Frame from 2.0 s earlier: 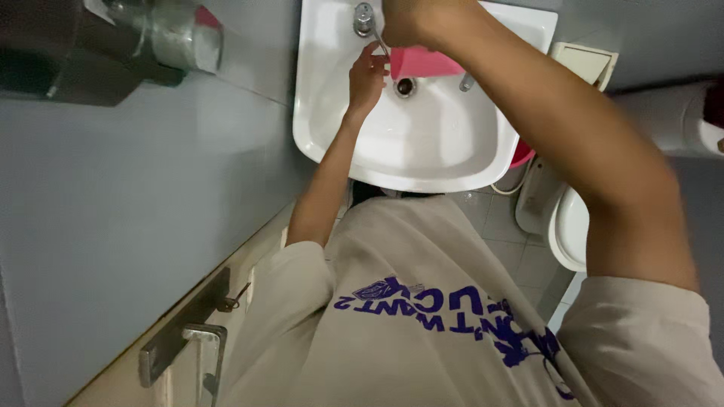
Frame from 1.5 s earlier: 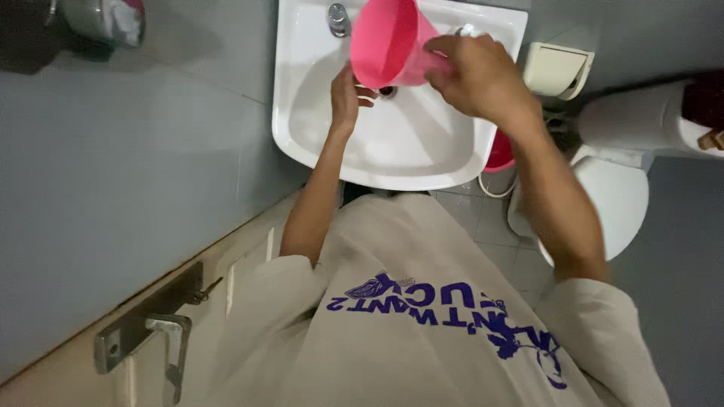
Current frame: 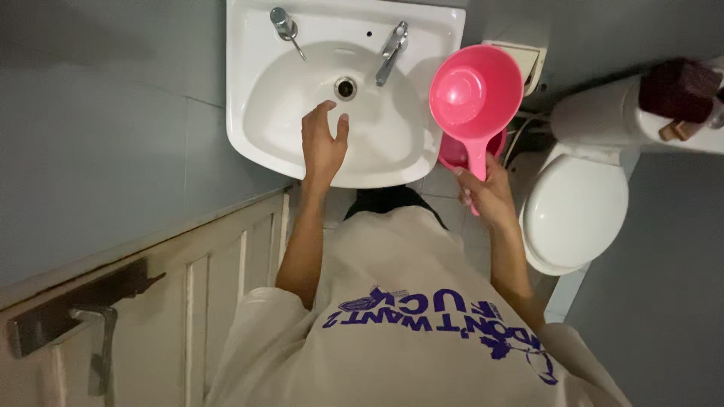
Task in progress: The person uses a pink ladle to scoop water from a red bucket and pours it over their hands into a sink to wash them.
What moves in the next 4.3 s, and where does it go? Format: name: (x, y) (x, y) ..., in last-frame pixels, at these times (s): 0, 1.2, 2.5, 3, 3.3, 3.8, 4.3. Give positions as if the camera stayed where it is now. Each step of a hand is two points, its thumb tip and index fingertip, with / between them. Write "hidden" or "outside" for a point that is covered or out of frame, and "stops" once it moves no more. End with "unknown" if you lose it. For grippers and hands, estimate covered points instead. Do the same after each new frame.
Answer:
pink plastic ladle: (476, 96) (554, 133) (633, 159) (560, 147) (512, 147) (497, 146) (492, 148)
left hand: (346, 118)/(333, 103) (409, 137)/(399, 116) (575, 163)/(576, 147) (540, 142)/(540, 130) (508, 142)/(506, 131) (478, 152)/(478, 141) (472, 153)/(473, 142)
right hand: (457, 169)/(464, 165) (517, 194)/(527, 189) (623, 208)/(621, 211) (567, 182)/(557, 184) (518, 174)/(519, 173) (493, 173)/(496, 172) (493, 166)/(494, 167)

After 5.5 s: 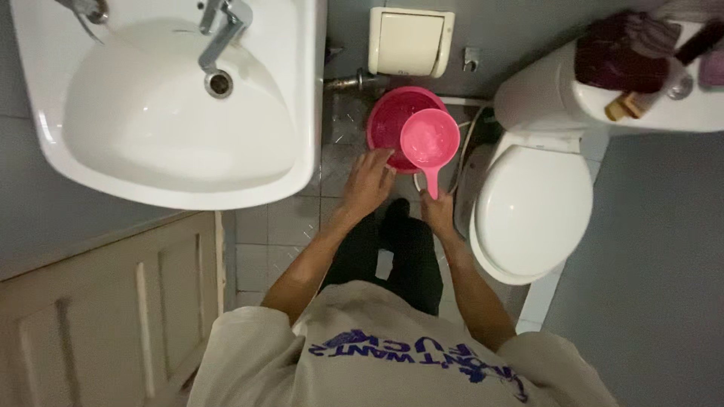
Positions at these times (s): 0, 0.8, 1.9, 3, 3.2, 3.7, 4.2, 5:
pink plastic ladle: (430, 141) (455, 141) (385, 145) (249, 100) (227, 90) (203, 74) (191, 51) outside
left hand: (391, 171)/(389, 150) (344, 157)/(335, 132) (255, 170)/(240, 148) (163, 158)/(146, 136) (174, 129)/(171, 105) (170, 92)/(179, 64) (153, 65)/(163, 37) (139, 40)/(115, 14)
right hand: (421, 193)/(423, 198) (449, 211)/(450, 218) (392, 237)/(397, 238) (285, 200)/(290, 196) (271, 191)/(274, 184) (250, 176)/(258, 179) (236, 136)/(231, 152) (163, 41)/(167, 45)

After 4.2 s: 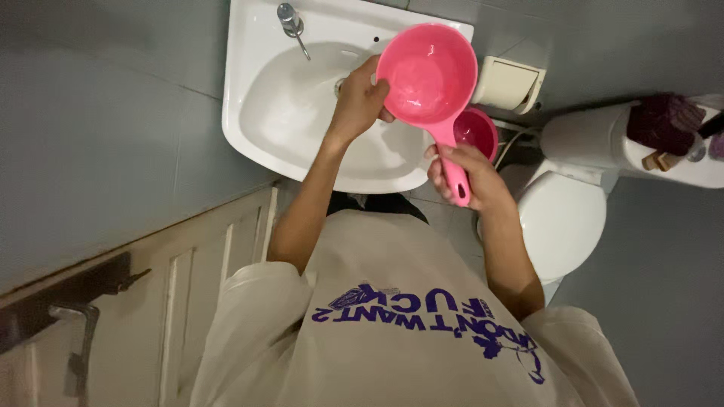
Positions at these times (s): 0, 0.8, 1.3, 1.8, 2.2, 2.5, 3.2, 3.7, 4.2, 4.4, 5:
pink plastic ladle: (428, 79) (420, 12) outside outside outside outside outside outside outside outside outside
left hand: (384, 81)/(394, 62) (330, 50)/(318, 27) (327, 36)/(315, 7) (371, 17)/outside (363, 1)/outside outside outside outside outside outside outside
right hand: (445, 147)/(432, 158) (430, 73)/(430, 76) (408, 31)/(415, 39) outside/(404, 4) outside outside outside outside outside/(371, 32) (392, 9)/(371, 47) (376, 67)/(384, 53)

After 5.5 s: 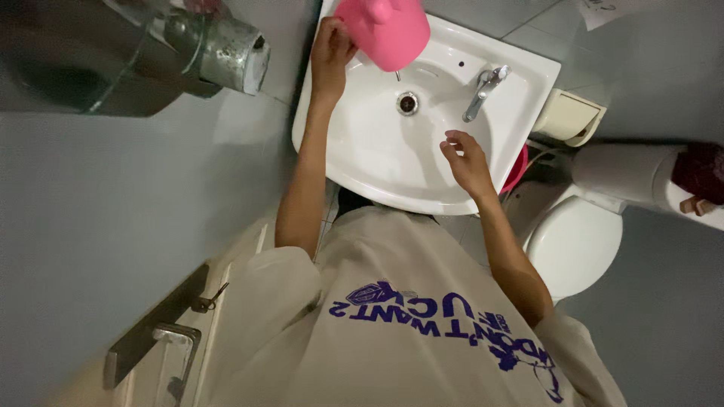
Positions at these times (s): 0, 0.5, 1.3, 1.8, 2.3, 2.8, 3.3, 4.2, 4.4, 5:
pink plastic ladle: (386, 27) (376, 42) (367, 63) (376, 76) (378, 88) (380, 93) (376, 90) (397, 83) (400, 83) (394, 82)
left hand: (342, 31)/(348, 33) (336, 54)/(341, 49) (327, 81)/(334, 78) (346, 103)/(347, 100) (350, 118)/(350, 112) (361, 125)/(358, 121) (363, 119)/(360, 113) (337, 137)/(327, 118) stops
right hand: (444, 145)/(448, 135) (439, 160)/(441, 153) (434, 170)/(436, 161) (440, 176)/(440, 168) (444, 180)/(443, 171) (439, 86)/(414, 126) (407, 131)/(403, 128) (414, 133)/(416, 125) stops

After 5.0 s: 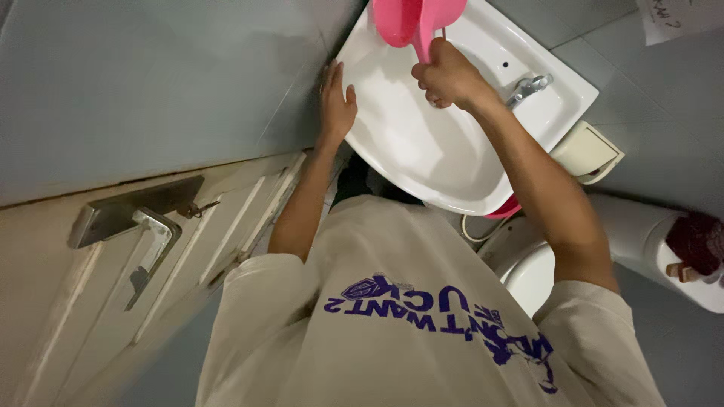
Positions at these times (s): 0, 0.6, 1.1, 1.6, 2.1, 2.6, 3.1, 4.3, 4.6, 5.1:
pink plastic ladle: (417, 18) (409, 23) (402, 29) (387, 38) (377, 40) (368, 45) (353, 56) (336, 89) (339, 95) (339, 103)
left hand: (351, 87)/(339, 62) (349, 91)/(336, 67) (344, 96)/(331, 74) (335, 113)/(322, 85) (334, 115)/(322, 88) (337, 116)/(322, 91) (339, 121)/(320, 97) (330, 130)/(314, 112) (326, 132)/(312, 113) (320, 132)/(310, 111)
right hand: (423, 77)/(425, 69) (416, 79)/(420, 69) (411, 87)/(415, 75) (400, 97)/(406, 82) (390, 100)/(399, 87) (383, 109)/(392, 96) (373, 123)/(381, 109) (375, 156)/(375, 140) (377, 164)/(377, 148) (378, 180)/(378, 157)

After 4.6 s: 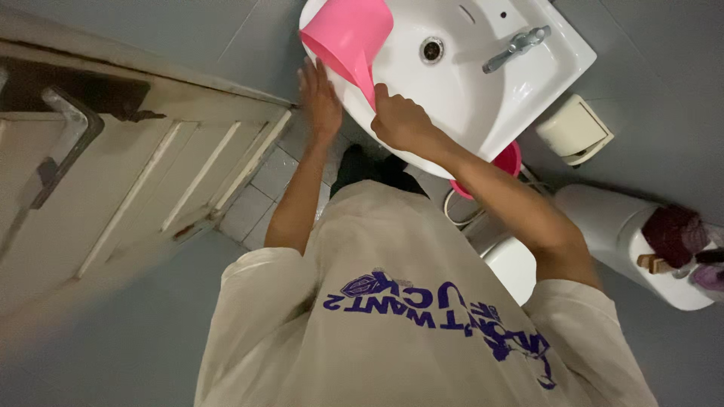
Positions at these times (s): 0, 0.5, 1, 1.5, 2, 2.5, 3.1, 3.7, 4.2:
pink plastic ladle: (348, 34) (348, 44) (354, 63) (386, 110) (473, 172) (539, 211) (583, 249) (566, 242) (507, 196)
left hand: (330, 81)/(317, 57) (324, 81)/(315, 54) (317, 84)/(309, 58) (323, 107)/(318, 76) (359, 133)/(359, 104) (424, 159)/(426, 133) (492, 203)/(497, 179) (532, 219)/(541, 200) (502, 192)/(511, 178)
right hand: (383, 119)/(384, 101) (382, 136)/(384, 112) (360, 145)/(365, 120) (365, 183)/(369, 168) (416, 214)/(419, 216) (477, 246)/(483, 251) (531, 281)/(534, 287) (542, 273)/(528, 277) (492, 218)/(492, 219)

